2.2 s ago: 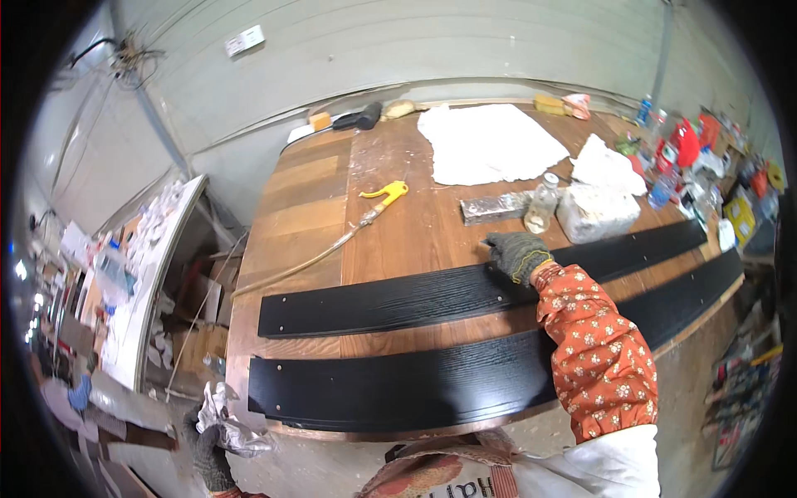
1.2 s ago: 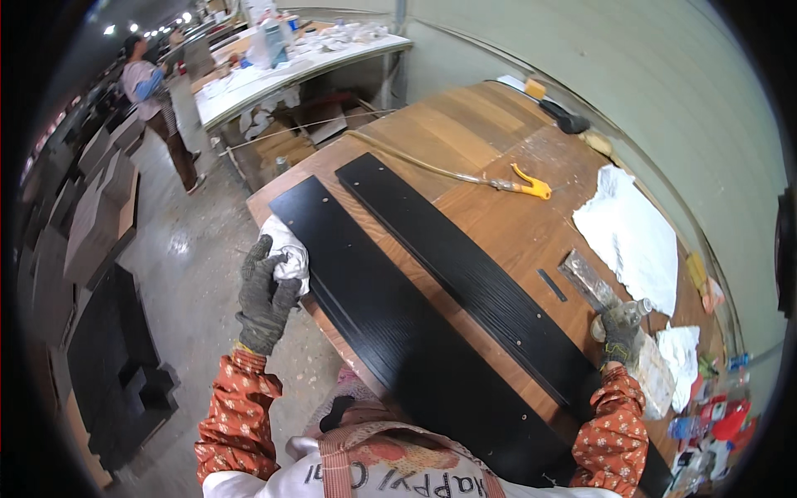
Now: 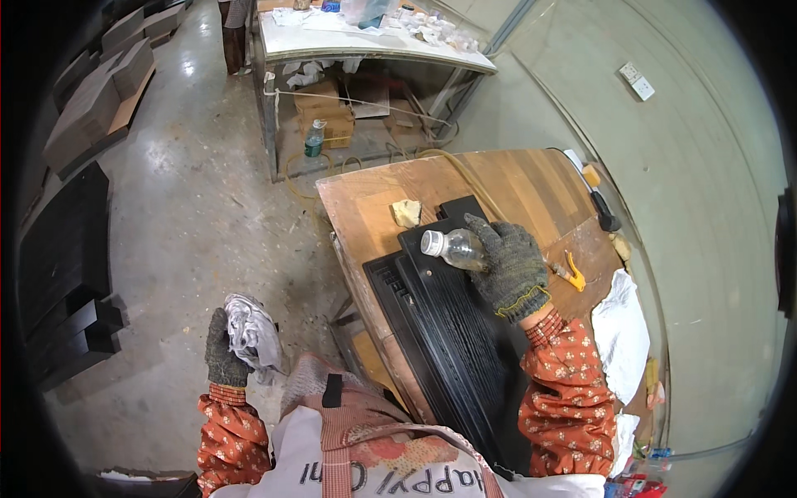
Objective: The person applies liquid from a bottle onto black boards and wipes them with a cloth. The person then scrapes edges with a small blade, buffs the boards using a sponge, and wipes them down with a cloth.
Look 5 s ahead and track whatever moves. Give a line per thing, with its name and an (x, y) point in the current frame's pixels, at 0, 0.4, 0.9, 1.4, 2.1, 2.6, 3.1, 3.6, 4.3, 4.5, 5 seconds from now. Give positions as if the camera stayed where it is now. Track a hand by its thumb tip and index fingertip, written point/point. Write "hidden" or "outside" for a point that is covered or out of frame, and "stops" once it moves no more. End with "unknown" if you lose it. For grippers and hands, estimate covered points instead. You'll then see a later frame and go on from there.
white wiping cloth: (253, 334) (250, 322) (280, 294) (353, 270) (423, 276) (407, 252) (380, 241) (426, 215) (402, 264) (441, 217) (405, 246)
small clear bottle with white cap: (458, 249) (458, 244) (450, 241) (560, 294) (598, 314) (574, 311) (575, 313) (576, 309) (594, 314) (607, 316) (594, 310)
left hand: (215, 306)/(240, 302) (225, 303)/(240, 290) (264, 276)/(259, 252) (440, 313)/(452, 281) (424, 284)/(425, 258) (410, 256)/(411, 231) (388, 233)/(385, 216) (425, 224)/(425, 200) (458, 315)/(472, 298) (444, 232)/(441, 212) (464, 288)/(476, 272)
right hand: (477, 268)/(475, 219) (484, 265)/(471, 218) (473, 266)/(466, 216) (512, 305)/(550, 283) (499, 315)/(552, 291) (487, 317)/(530, 288) (509, 313)/(542, 299) (500, 312)/(528, 293) (501, 310)/(537, 290) (520, 304)/(562, 294) (520, 292)/(565, 285)

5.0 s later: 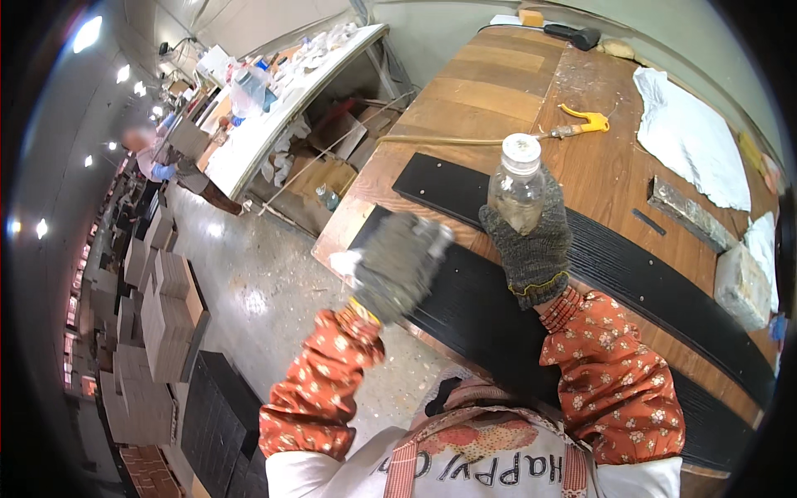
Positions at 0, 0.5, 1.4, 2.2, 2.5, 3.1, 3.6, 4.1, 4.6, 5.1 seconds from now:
white wiping cloth: (352, 263) (443, 231) (443, 221) (421, 315) (353, 340) (350, 396) (352, 390) (321, 335) (389, 252) (403, 273)
small clear bottle with white cap: (517, 187) (532, 189) (530, 193) (518, 291) (446, 315) (333, 273) (311, 274) (317, 253) (573, 262) (556, 264)
left hand: (437, 248)/(438, 225) (445, 247)/(436, 220) (447, 240)/(436, 215) (428, 319)/(434, 287) (345, 320)/(342, 307) (325, 387)/(325, 376) (340, 382)/(332, 375) (326, 339)/(318, 325) (401, 271)/(396, 247) (409, 279)/(408, 262)
right hand: (480, 214)/(529, 161) (479, 212)/(522, 160) (478, 217)/(516, 160) (551, 274)/(534, 222) (525, 266)/(487, 244) (442, 223)/(390, 195) (418, 218)/(365, 204) (417, 219)/(383, 180) (575, 269)/(624, 220) (556, 273)/(599, 213)

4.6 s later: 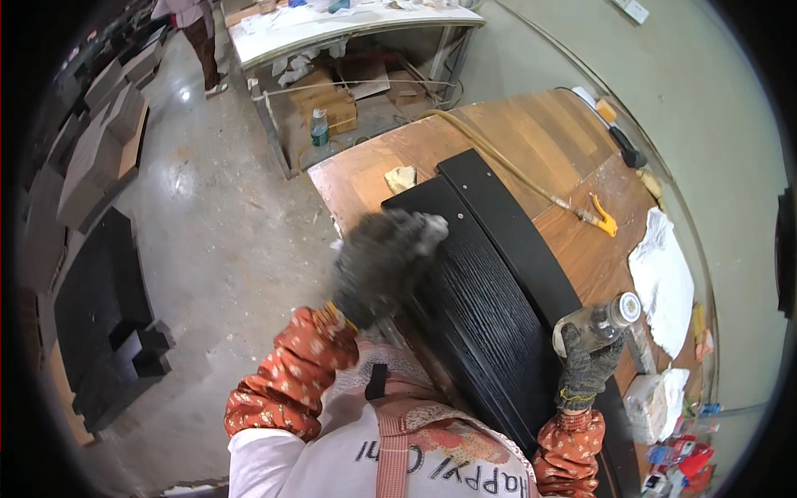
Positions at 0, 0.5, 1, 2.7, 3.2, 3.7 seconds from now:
white wiping cloth: (426, 229) (435, 258) (420, 289) (283, 224) (197, 242) (644, 327)
small clear bottle with white cap: (595, 325) (593, 322) (600, 320) (647, 357) (633, 361) (662, 393)
left hand: (425, 253)/(440, 229) (437, 267)/(444, 250) (503, 344)/(523, 324) (286, 200)/(285, 183) (175, 246)/(174, 238) (606, 318)/(637, 280)
right hand: (566, 328)/(613, 311) (554, 324)/(606, 298) (556, 323)/(608, 300) (637, 349)/(649, 343) (622, 368)/(624, 373) (561, 345)/(601, 294)

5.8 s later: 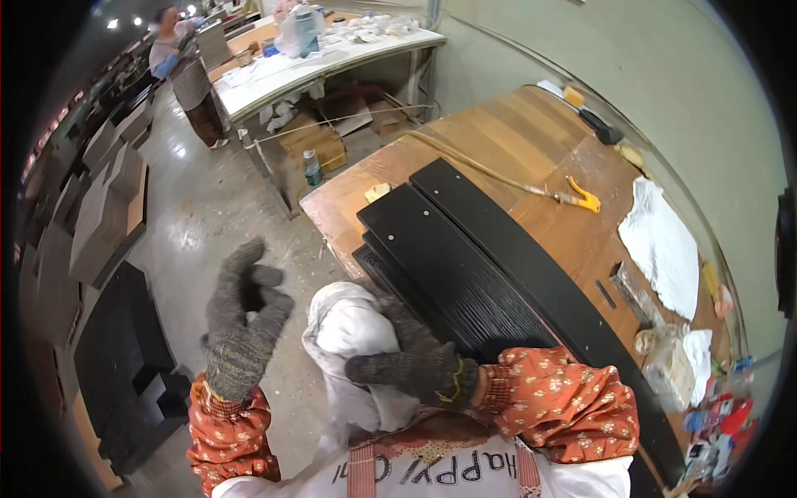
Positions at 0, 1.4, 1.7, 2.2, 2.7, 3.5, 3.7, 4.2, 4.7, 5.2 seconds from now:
white wiping cloth: (352, 349) (439, 279) (355, 220) (361, 234) (403, 209) (449, 222) (443, 219) (445, 220) (436, 216) (467, 225)
small yellowish sponge: (377, 192) (377, 192) (377, 192) (377, 192) (377, 192) (385, 199) (365, 182) (375, 195) (325, 189) (406, 188)
left hand: (295, 313)/(278, 257) (501, 392)/(523, 378) (506, 393)/(523, 381) (516, 390)/(533, 380) (512, 394)/(529, 383) (380, 211)/(372, 188) (366, 200)/(362, 185) (360, 206)/(370, 176) (329, 192)/(335, 171) (396, 201)/(413, 170)
right hand: (345, 368)/(353, 287) (457, 319)/(421, 269) (366, 245)/(345, 211) (382, 246)/(343, 222) (411, 211)/(402, 182) (450, 239)/(466, 211) (446, 237)/(462, 205) (445, 237)/(461, 204) (438, 235)/(454, 201) (459, 242)/(483, 209)

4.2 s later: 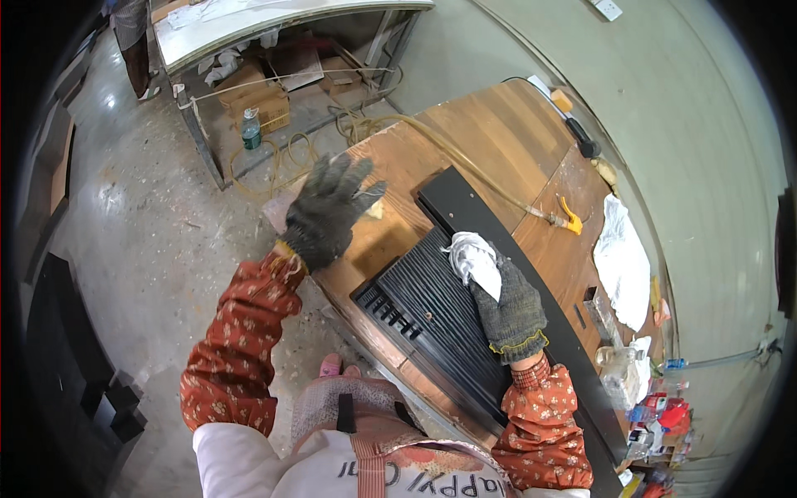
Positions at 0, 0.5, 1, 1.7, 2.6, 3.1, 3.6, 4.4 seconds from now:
white wiping cloth: (473, 261) (465, 257) (494, 267) (497, 267) (497, 264) (498, 266) (498, 262) (494, 259)
small yellowish sponge: (372, 208) (321, 211) (433, 218) (345, 291) (355, 297) (345, 252) (379, 288) (377, 271)
left hand: (349, 219)/(368, 181) (330, 220)/(330, 178) (425, 240)/(443, 194) (335, 322)/(375, 282) (348, 309)/(364, 297) (327, 249)/(356, 239) (347, 311)/(372, 305) (337, 304)/(380, 291)
right hand: (474, 284)/(493, 245) (467, 282)/(487, 241) (484, 288)/(513, 252) (490, 287)/(522, 255) stops

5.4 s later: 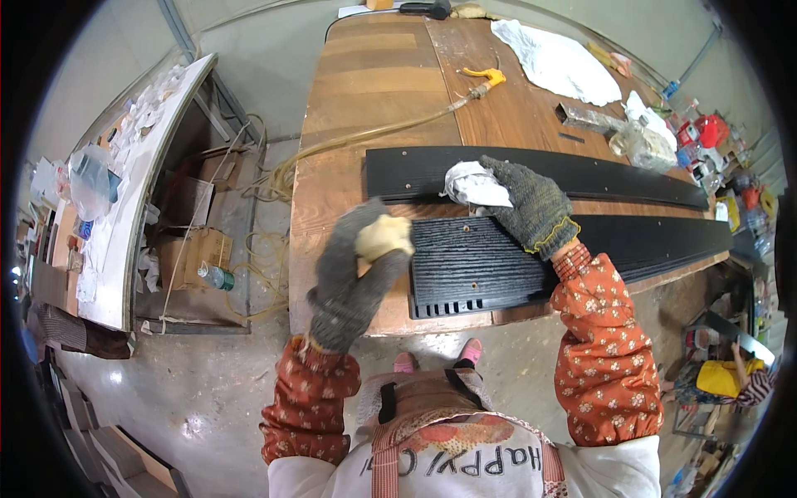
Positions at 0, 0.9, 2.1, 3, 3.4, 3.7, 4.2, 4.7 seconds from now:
white wiping cloth: (474, 186) (476, 224) (290, 310) (515, 225) (506, 231) (638, 214) (639, 213) (684, 225)
small yellowish sponge: (384, 238) (330, 264) hidden hidden hidden hidden hidden hidden
left hand: (398, 256)/(370, 211) (345, 274)/(319, 246) (243, 320)/(218, 310) (351, 253)/(329, 221) unknown
right hand: (487, 207)/(487, 159) (479, 244)/(467, 194) (324, 264)/(331, 243) (505, 253)/(528, 205) (505, 254)/(519, 205) (630, 228)/(641, 205) (633, 229)/(647, 201) (676, 239)/(691, 217)

